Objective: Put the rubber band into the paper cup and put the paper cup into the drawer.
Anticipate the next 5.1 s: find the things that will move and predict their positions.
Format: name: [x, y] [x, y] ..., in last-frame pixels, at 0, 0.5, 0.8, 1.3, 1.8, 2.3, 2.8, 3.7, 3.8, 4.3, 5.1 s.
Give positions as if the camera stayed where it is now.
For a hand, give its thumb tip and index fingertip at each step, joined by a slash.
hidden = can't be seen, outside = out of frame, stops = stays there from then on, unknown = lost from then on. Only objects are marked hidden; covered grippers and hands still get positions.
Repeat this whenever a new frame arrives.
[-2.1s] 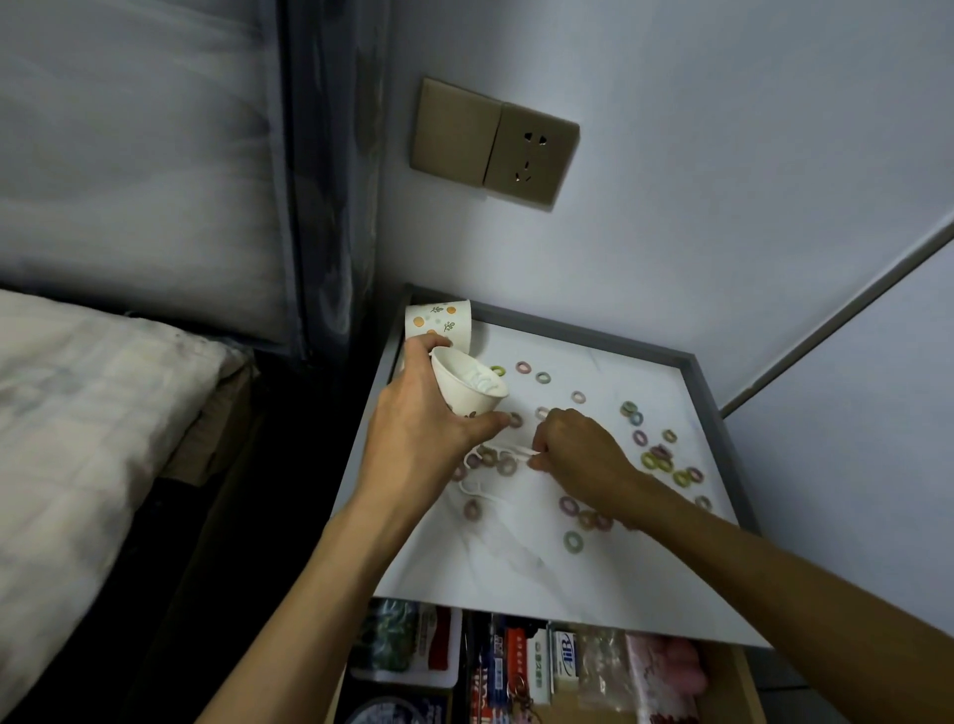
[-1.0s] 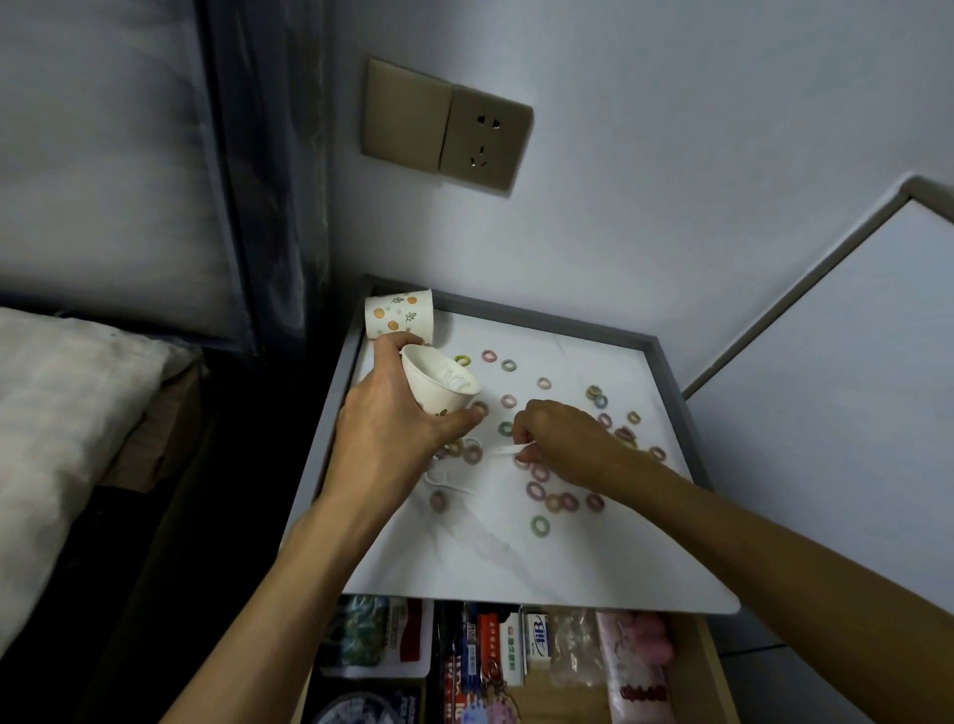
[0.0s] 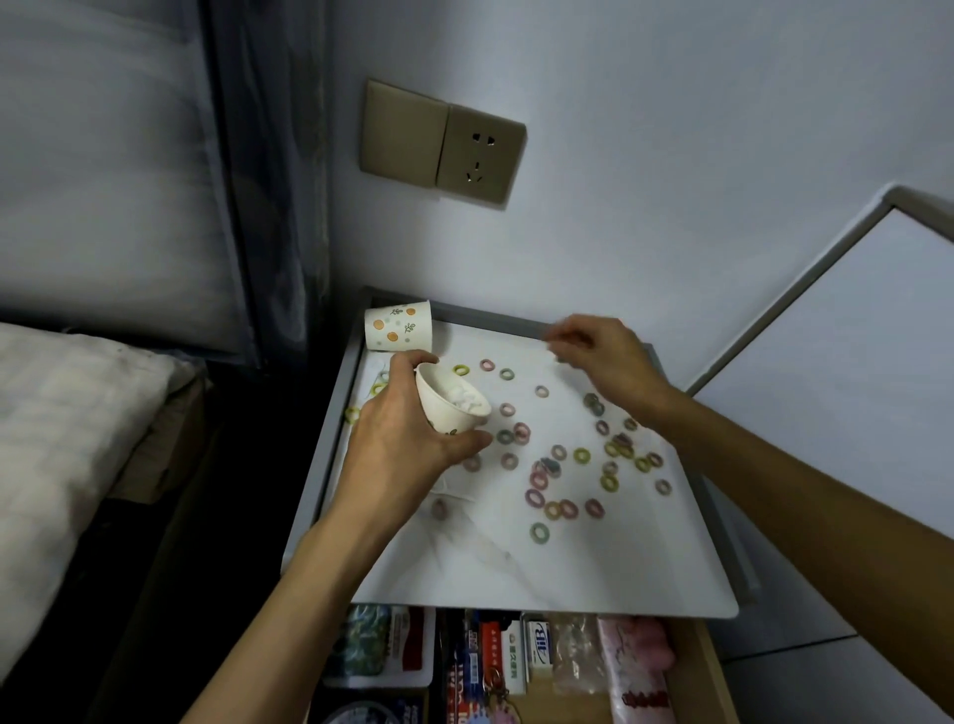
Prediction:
paper cup with orange print: [452, 400] [432, 387] [406, 375] [371, 366] [369, 365] [360, 365] [361, 368] [372, 374] [374, 373] [379, 377] [319, 349]
white floss pick: [437, 452] [437, 452] [437, 452] [435, 437] [448, 432] [457, 431] [444, 490] [460, 473] [463, 428] hidden hidden
left hand: [491, 440]/[436, 362] [473, 420]/[415, 349] [453, 409]/[391, 339] [422, 397]/[355, 328] [421, 396]/[352, 326] [411, 395]/[341, 327] [413, 396]/[341, 325] [426, 405]/[355, 330] [425, 406]/[354, 330] [421, 408]/[356, 327] [377, 382]/[293, 308]
right hand: [549, 346]/[543, 337] [595, 420]/[593, 416] [469, 442]/[470, 427] [447, 444]/[441, 430] [460, 437]/[460, 427] [464, 439]/[469, 434] [451, 497]/[460, 485] [493, 455]/[490, 460] [491, 425]/[482, 424] [367, 340]/[346, 331] [434, 408]/[445, 404]

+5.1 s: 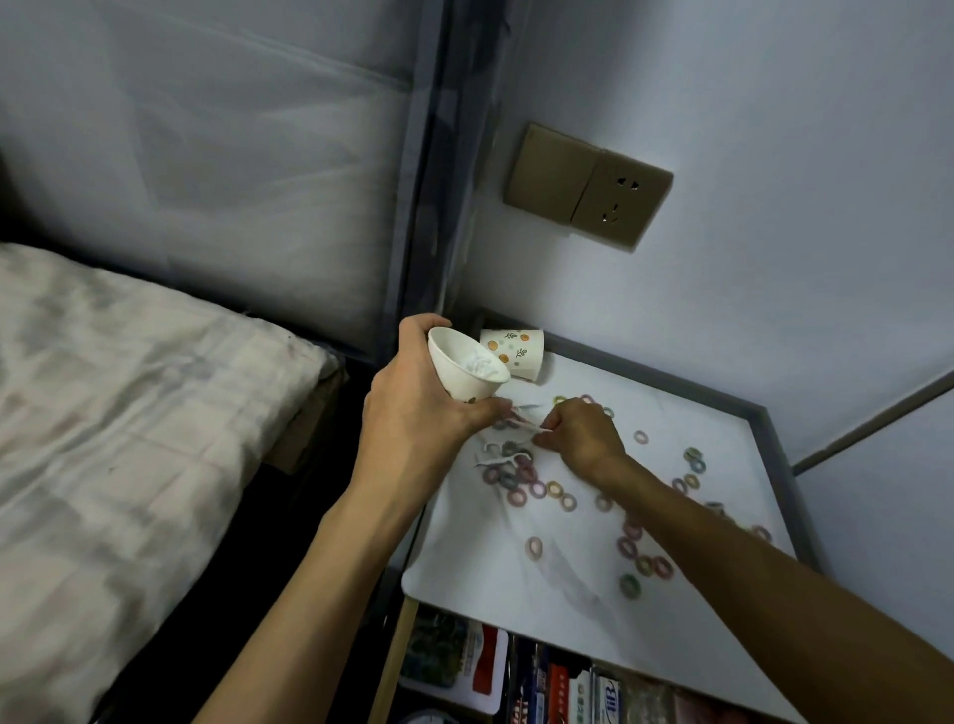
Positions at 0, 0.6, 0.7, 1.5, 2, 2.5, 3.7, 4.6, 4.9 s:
white floss pick: [529, 422] [578, 432] [567, 433] [548, 416] [536, 406] [581, 373] hidden hidden hidden
white floss picks: [502, 460] [502, 460] [502, 460] [502, 460] [502, 460] [502, 460] [502, 460] [522, 456] [523, 452]
right hand: [534, 436]/[544, 433] [578, 438]/[583, 429] [578, 441]/[582, 429] [568, 441]/[562, 419] [540, 411]/[542, 401] [573, 376]/[574, 386] [583, 454]/[576, 448] [544, 449]/[543, 452] [544, 447]/[537, 442]

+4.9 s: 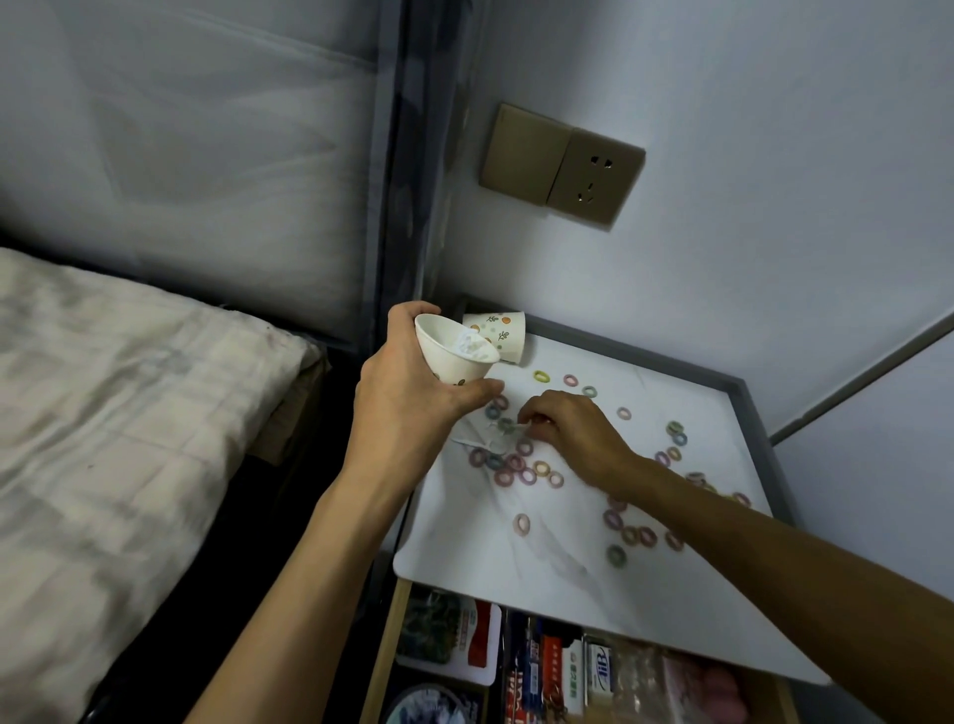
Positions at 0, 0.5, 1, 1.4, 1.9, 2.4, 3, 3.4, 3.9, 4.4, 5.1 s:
paper cup with orange print: [455, 351] [450, 350] [428, 342] [414, 338] [430, 343] [403, 325] [398, 323] [410, 330] [412, 331] [427, 340] [502, 360]
white floss picks: [504, 430] [495, 426] [477, 433] [459, 442] [497, 298] hidden hidden hidden hidden hidden hidden
white floss pick: hidden hidden hidden hidden hidden hidden [483, 415] [483, 415] [479, 423] [500, 359] [503, 336]
left hand: [502, 384]/[438, 310] [498, 383]/[435, 311] [477, 372]/[414, 305] [465, 363]/[399, 299] [477, 376]/[417, 307] [454, 362]/[388, 292] [452, 357]/[385, 288] [463, 362]/[395, 292] [465, 363]/[399, 294] [477, 376]/[414, 303] [537, 409]/[475, 298]
right hand: [527, 427]/[520, 423] [509, 426]/[512, 416] [494, 420]/[490, 422] [484, 441]/[480, 436] [508, 301]/[492, 293] [485, 308]/[470, 303] [483, 398]/[480, 391] [511, 395]/[513, 393] [489, 425]/[488, 419] [517, 359]/[512, 359] [499, 337]/[491, 331]

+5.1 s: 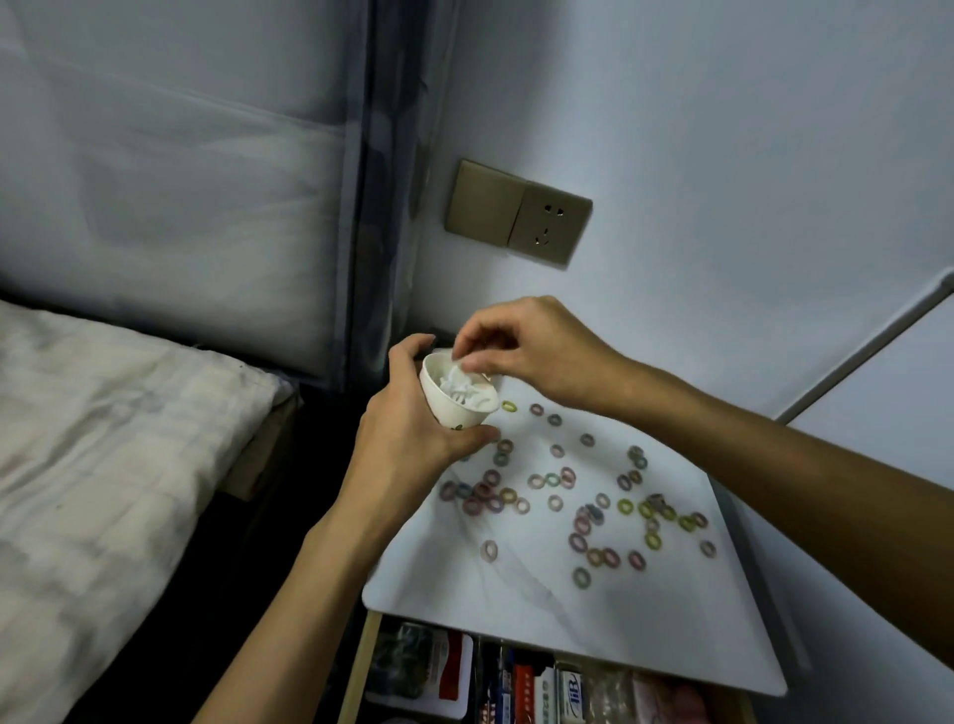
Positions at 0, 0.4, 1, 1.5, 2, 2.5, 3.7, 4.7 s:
paper cup with orange print: [458, 391] [493, 414] [615, 664] outside outside outside stops
paper cup with orange print: [463, 366] [463, 366] [463, 366] [463, 366] [463, 366] [463, 366] [509, 467] [573, 570]
pale pink rubber band: [708, 549] [708, 549] [708, 549] [708, 549] [708, 549] [708, 549] [708, 549] [675, 521]
left hand: [497, 435]/[439, 334] [543, 467]/[496, 379] [658, 670]/[622, 652] outside outside [633, 697]/[631, 649] [536, 527]/[490, 411] [629, 629]/[608, 524]
right hand: [460, 369]/[453, 364] [525, 390]/[524, 382] [673, 677]/[677, 709] outside outside outside [535, 487]/[542, 465] [667, 527]/[661, 522]

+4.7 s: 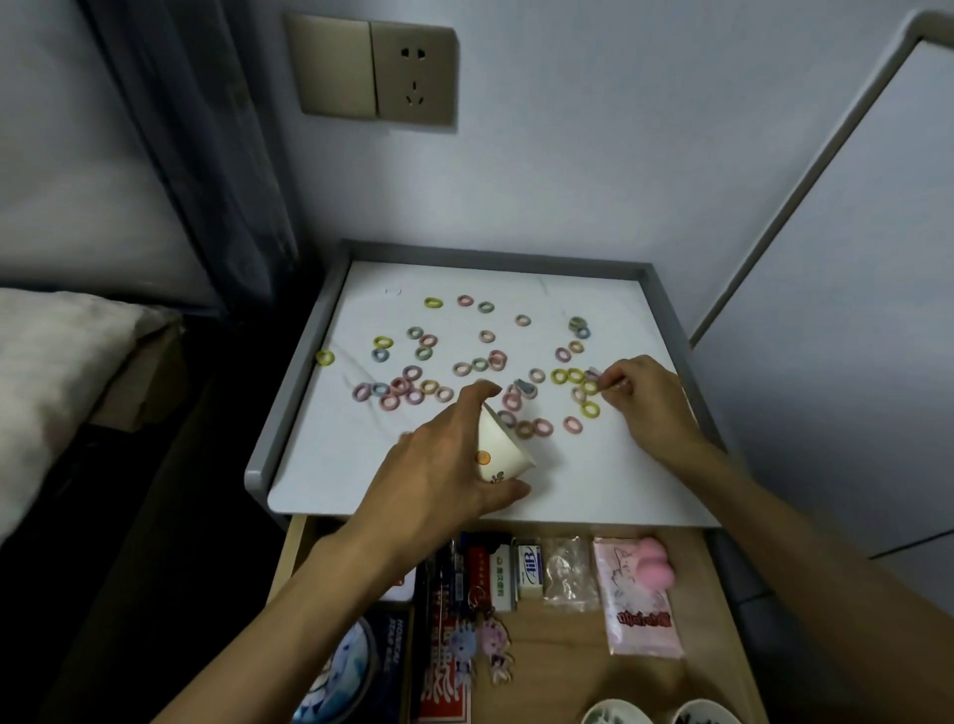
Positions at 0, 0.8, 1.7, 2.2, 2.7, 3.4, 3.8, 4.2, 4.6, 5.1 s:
paper cup with orange print: [499, 448] [508, 458] [496, 432] [497, 434] [500, 433] [501, 416] [503, 420] [500, 432] [495, 423] [495, 426]
yellow and pink rubber bands: [581, 376] [581, 376] [583, 383] [584, 387] [512, 424] hidden hidden hidden hidden hidden
green and blue rubber bands: [578, 327] [578, 327] [578, 327] [578, 327] [578, 327] [583, 318] [593, 346] [504, 408] hidden hidden
left hand: [530, 484]/[498, 384] [540, 500]/[511, 396] [541, 479]/[491, 367] [534, 475]/[492, 365] [539, 477]/[497, 364] [528, 460]/[485, 354] [529, 466]/[486, 356] stops
right hand: [608, 391]/[601, 388] [611, 409]/[600, 401] [560, 384]/[551, 371] [584, 392]/[583, 386] [515, 436]/[487, 419] [565, 334]/[569, 316] [575, 355]/[571, 355] [502, 433]/[473, 407] [569, 416]/[570, 386] [583, 425]/[570, 427]

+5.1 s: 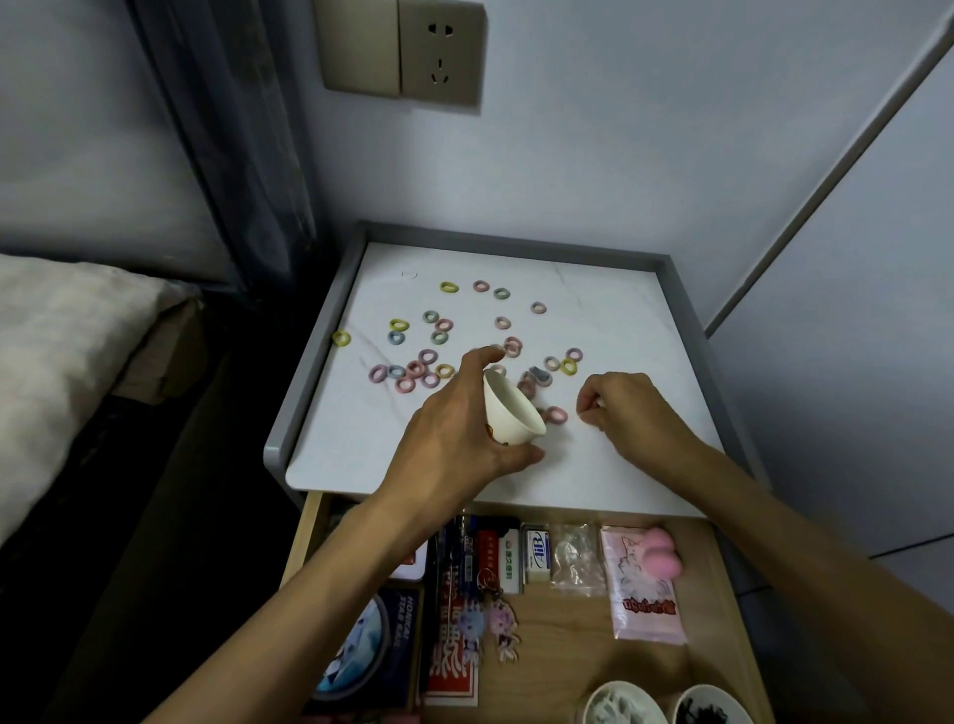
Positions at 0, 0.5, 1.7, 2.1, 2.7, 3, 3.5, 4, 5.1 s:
paper cup with orange print: [510, 411] [518, 417] [499, 396] [486, 381] [445, 366] [447, 368] [455, 365] [446, 365] [431, 354]
yellow and pink rubber bands: [595, 405] [517, 395] hidden hidden hidden hidden hidden hidden hidden
pink and yellow rubber bands: [565, 361] hidden [551, 338] [491, 346] hidden hidden hidden hidden hidden
blue and pink rubber bands: [538, 376] [538, 376] [538, 376] [538, 376] [526, 385] [528, 342] hidden hidden hidden
pink and orange rubber bands: [555, 415] [555, 415] [555, 415] [555, 415] [555, 415] [555, 415] [555, 415] [536, 406] hidden
left hand: [546, 453]/[506, 347] [552, 459]/[515, 351] [543, 437]/[489, 336] [531, 419]/[473, 323] [485, 399]/[427, 307] [490, 404]/[430, 310] [498, 405]/[437, 308] [487, 401]/[428, 309] [477, 390]/[413, 294]
right hand: [596, 413]/[583, 414] [517, 403]/[499, 388] [552, 345]/[551, 342] [504, 341]/[482, 334] [521, 388]/[526, 385] [520, 337]/[521, 336] [502, 327]/[488, 319] [530, 417]/[516, 410] [511, 285]/[502, 279]

